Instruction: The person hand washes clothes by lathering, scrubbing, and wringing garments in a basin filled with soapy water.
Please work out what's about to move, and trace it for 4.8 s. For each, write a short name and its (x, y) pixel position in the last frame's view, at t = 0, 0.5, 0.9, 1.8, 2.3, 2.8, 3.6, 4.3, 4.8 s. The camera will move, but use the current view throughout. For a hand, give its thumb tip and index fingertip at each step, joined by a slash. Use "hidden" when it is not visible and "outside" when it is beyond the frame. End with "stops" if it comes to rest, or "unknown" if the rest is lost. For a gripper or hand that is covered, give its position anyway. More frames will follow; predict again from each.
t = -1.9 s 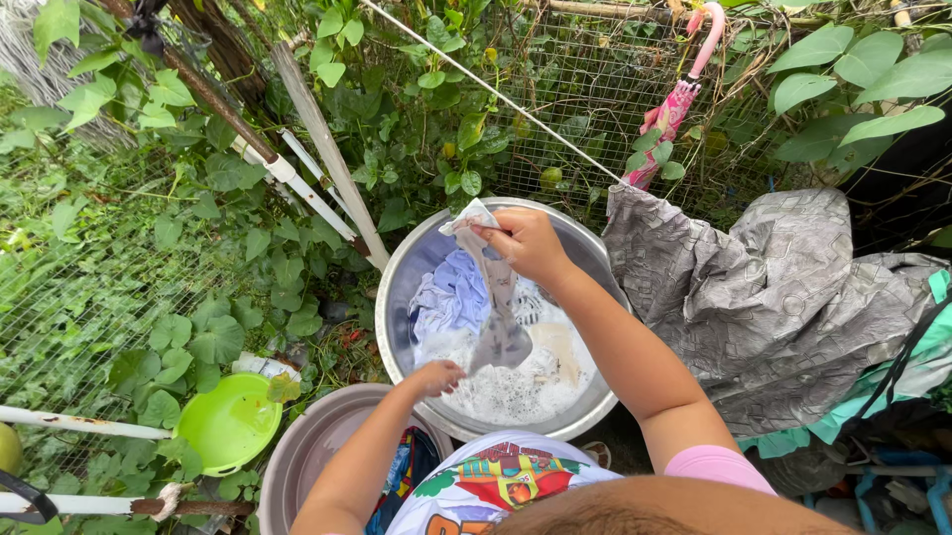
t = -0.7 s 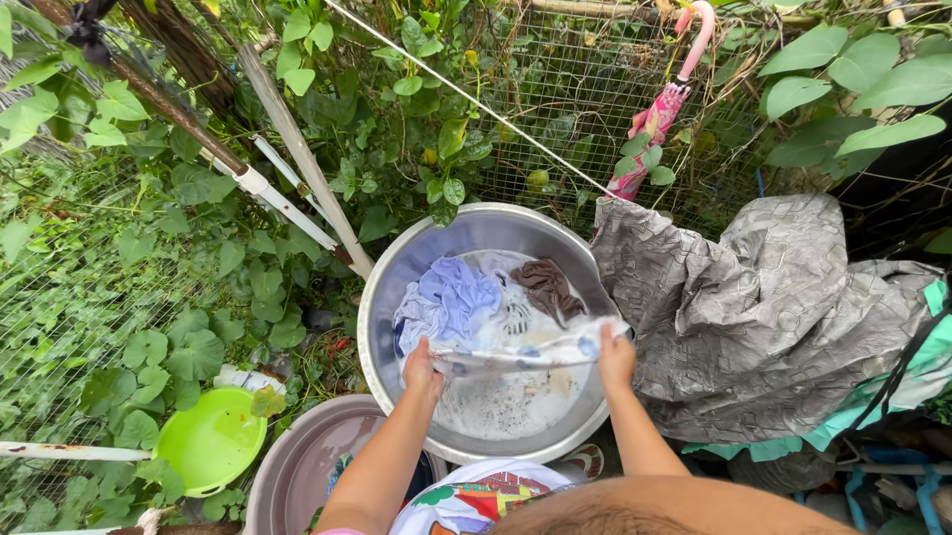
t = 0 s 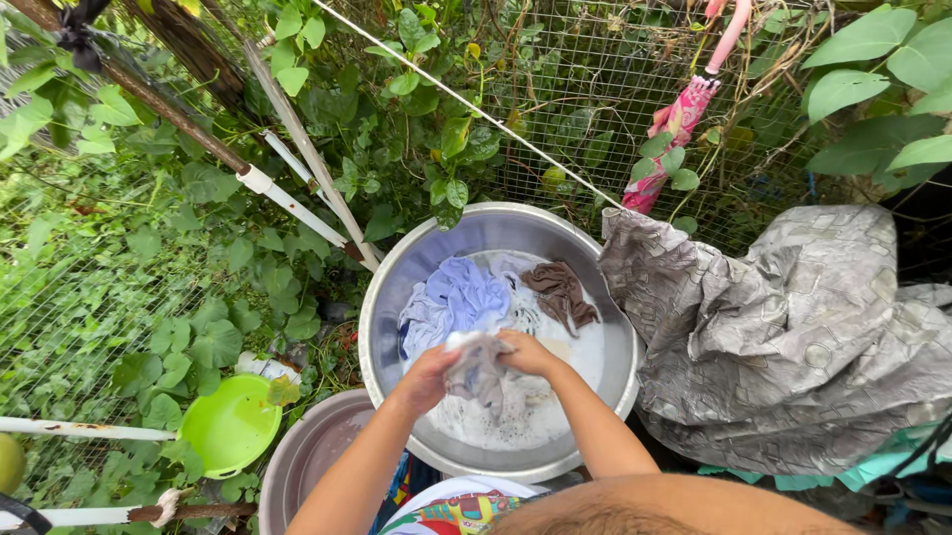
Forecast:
white cloud-print baby pants: (478, 369) (480, 339) (489, 354) (504, 343) (486, 364) (471, 339) (477, 365) (485, 364) (454, 363)
left hand: (453, 350)/(473, 342) (469, 332)/(460, 331) (488, 318)/(503, 328) (471, 321)/(490, 326) (481, 328)/(503, 335) (439, 315)/(461, 313) (478, 327)/(487, 336) (485, 354)/(494, 352) (474, 335)/(482, 335)
right hand: (500, 366)/(487, 349) (446, 351)/(452, 336) (495, 323)/(496, 326) (462, 343)/(475, 336) (496, 335)/(498, 343) (497, 354)/(493, 343) (476, 325)/(477, 332) (459, 398)/(474, 398) (448, 424)/(449, 420)

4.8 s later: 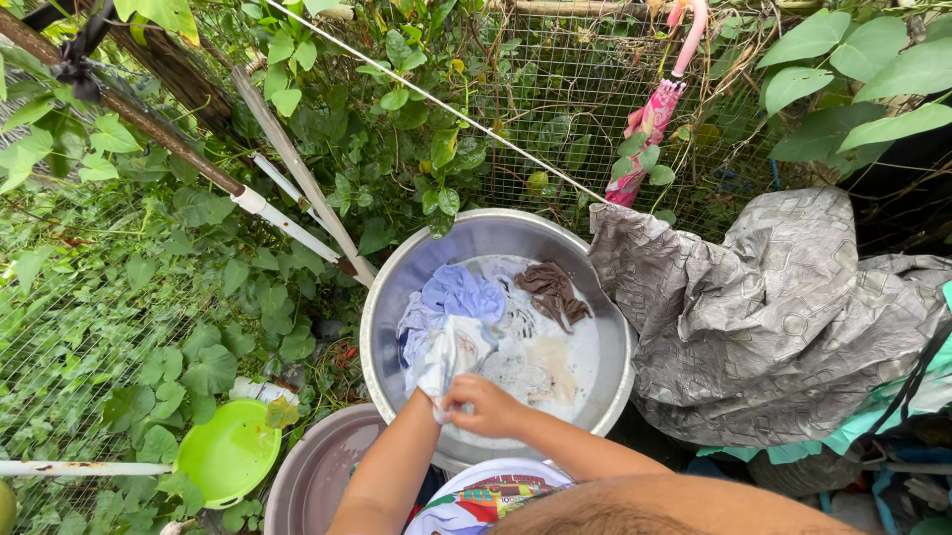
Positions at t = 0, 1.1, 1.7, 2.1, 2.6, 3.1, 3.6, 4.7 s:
white cloud-print baby pants: (454, 358) (447, 358) (458, 367) (464, 368) (485, 370) (484, 366) (488, 391) (480, 333)
left hand: (470, 332)/(477, 331) (462, 327)/(468, 330) (474, 327)/(474, 338) (485, 327)/(490, 333) (461, 337)/(472, 344) (380, 346)/(424, 341) (446, 378)/(448, 386) (488, 346)/(478, 343)
right hand: (455, 415)/(455, 411) (483, 309)/(480, 305) (467, 319)/(477, 338) (478, 337)/(479, 342) (563, 303)/(582, 331) (596, 319)/(608, 339) (544, 385)/(546, 382) (497, 357)/(512, 341)

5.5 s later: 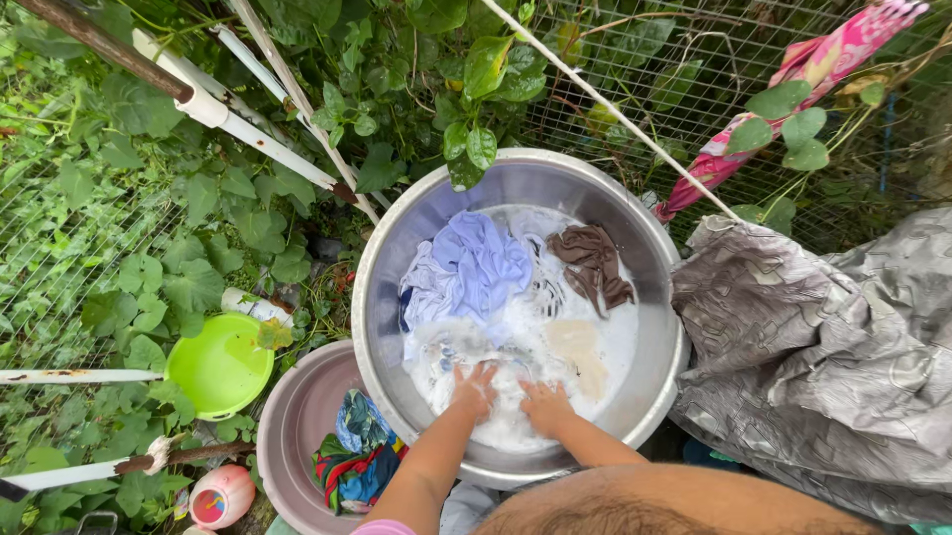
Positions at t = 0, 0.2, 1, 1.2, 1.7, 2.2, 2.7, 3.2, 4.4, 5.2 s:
white cloud-print baby pants: (498, 364) (499, 369) (506, 390) (509, 384) (503, 372) (515, 353) (529, 387) (542, 377) (494, 350) (528, 353)
left hand: (496, 406)/(495, 399) (495, 405)/(492, 398) (465, 380)/(453, 382) (442, 364)/(432, 364) (355, 331)/(315, 317) (259, 257)/(193, 224) (227, 305)/(155, 262) (352, 343)/(296, 328) (450, 312)/(493, 320) (500, 328)/(511, 335)
right hand: (530, 420)/(522, 408) (527, 411)/(523, 405) (570, 401)/(573, 394) (591, 386)/(599, 374) (703, 360)/(700, 321) (938, 296)/outside outside (883, 271)/(882, 226) (504, 339)/(500, 308) (574, 332)/(560, 338)

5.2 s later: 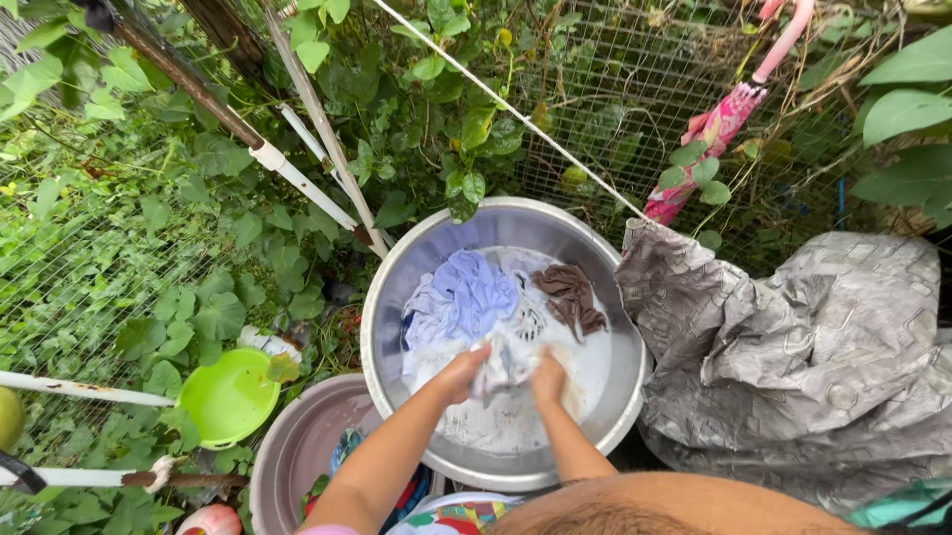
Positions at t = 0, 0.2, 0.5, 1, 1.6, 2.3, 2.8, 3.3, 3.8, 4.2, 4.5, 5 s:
white cloud-print baby pants: (506, 366) (510, 378) (509, 400) (495, 381) (498, 360) (501, 364) (500, 369) (506, 385) (492, 375) (497, 371) (491, 382) (480, 372)
left hand: (482, 343)/(492, 351) (471, 354)/(492, 363) (506, 378)/(504, 388) (470, 350)/(494, 365) (490, 350)/(503, 361) (479, 351)/(487, 361) (498, 340)/(513, 344) (505, 362)/(506, 363) (463, 352)/(487, 352) (495, 345)/(506, 348) (492, 349)/(504, 352) (478, 366)/(494, 362)
right hand: (543, 345)/(534, 354) (573, 355)/(564, 373) (527, 344)/(535, 331) (530, 338)/(519, 352) (477, 344)/(487, 365) (512, 348)/(507, 342) (504, 311)/(502, 333) (525, 333)/(532, 335) (518, 342)/(518, 342) (470, 341)/(481, 349) (485, 346)/(490, 358) (475, 390)/(485, 374)

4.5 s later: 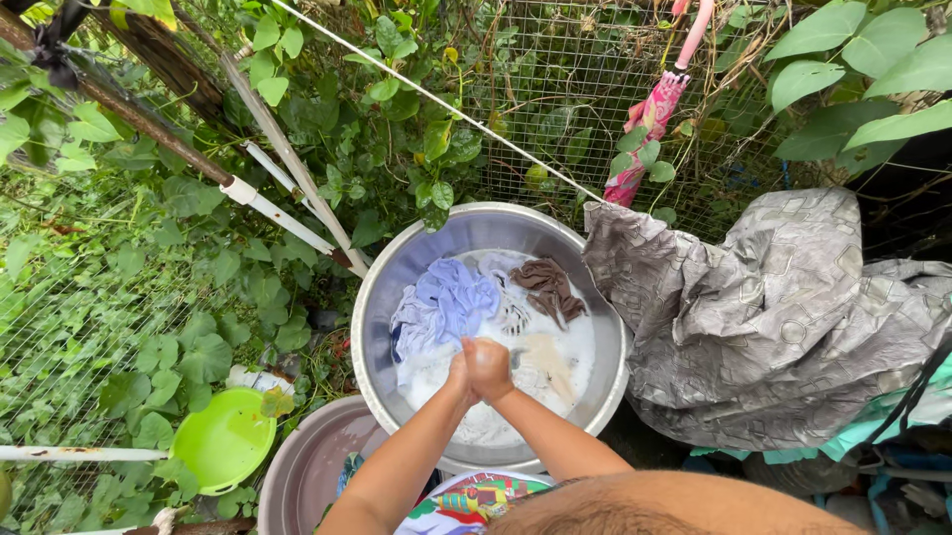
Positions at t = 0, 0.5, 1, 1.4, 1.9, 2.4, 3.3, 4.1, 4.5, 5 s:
white cloud-print baby pants: (482, 372) (471, 363) (454, 374) (455, 379) (432, 365) (464, 377) (475, 368) (454, 371) (461, 389) (463, 390)
left hand: (479, 341)/(491, 343) (468, 358)/(482, 353) (463, 347)/(481, 353) (450, 327)/(485, 340) (399, 317)/(442, 319) (467, 320)/(497, 318) (463, 335)/(493, 332) (440, 341)/(474, 337) (480, 325)/(508, 321) (491, 334)/(516, 334)
right hand: (472, 337)/(478, 348) (468, 379)/(475, 364) (417, 431)/(417, 410) (481, 326)/(491, 319) (516, 304)/(524, 320) (454, 308)/(465, 317) (571, 270)/(561, 300) (554, 296)/(546, 297) (444, 352)/(448, 356) (467, 356)/(481, 369)

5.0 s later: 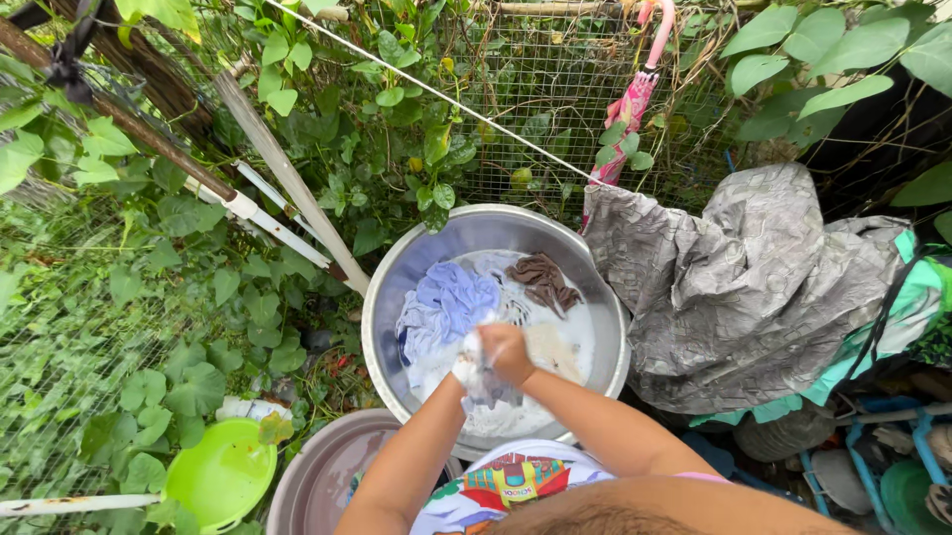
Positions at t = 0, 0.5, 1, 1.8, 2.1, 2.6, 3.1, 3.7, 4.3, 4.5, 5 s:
white cloud-print baby pants: (480, 372) (496, 378) (508, 381) (493, 363) (478, 323) (485, 330) (481, 342) (500, 365) (514, 387) (513, 390) (487, 362)
left hand: (500, 317)/(521, 316) (460, 364)/(472, 367) (503, 409)/(497, 402) (474, 346)/(482, 359) (429, 325)/(461, 317) (468, 310)/(477, 318) (444, 324)/(460, 333) (467, 350)/(469, 369) (513, 411)/(510, 414) (518, 409)/(510, 415) (441, 352)/(464, 348)
right hand: (482, 338)/(495, 350) (562, 320)/(568, 335) (516, 408)/(510, 388) (501, 358)/(491, 333) (494, 312)/(481, 296) (480, 283)/(483, 299) (524, 320)/(530, 321) (545, 346)/(537, 337) (529, 405)/(527, 404) (532, 414)/(534, 409) (514, 337)/(494, 332)

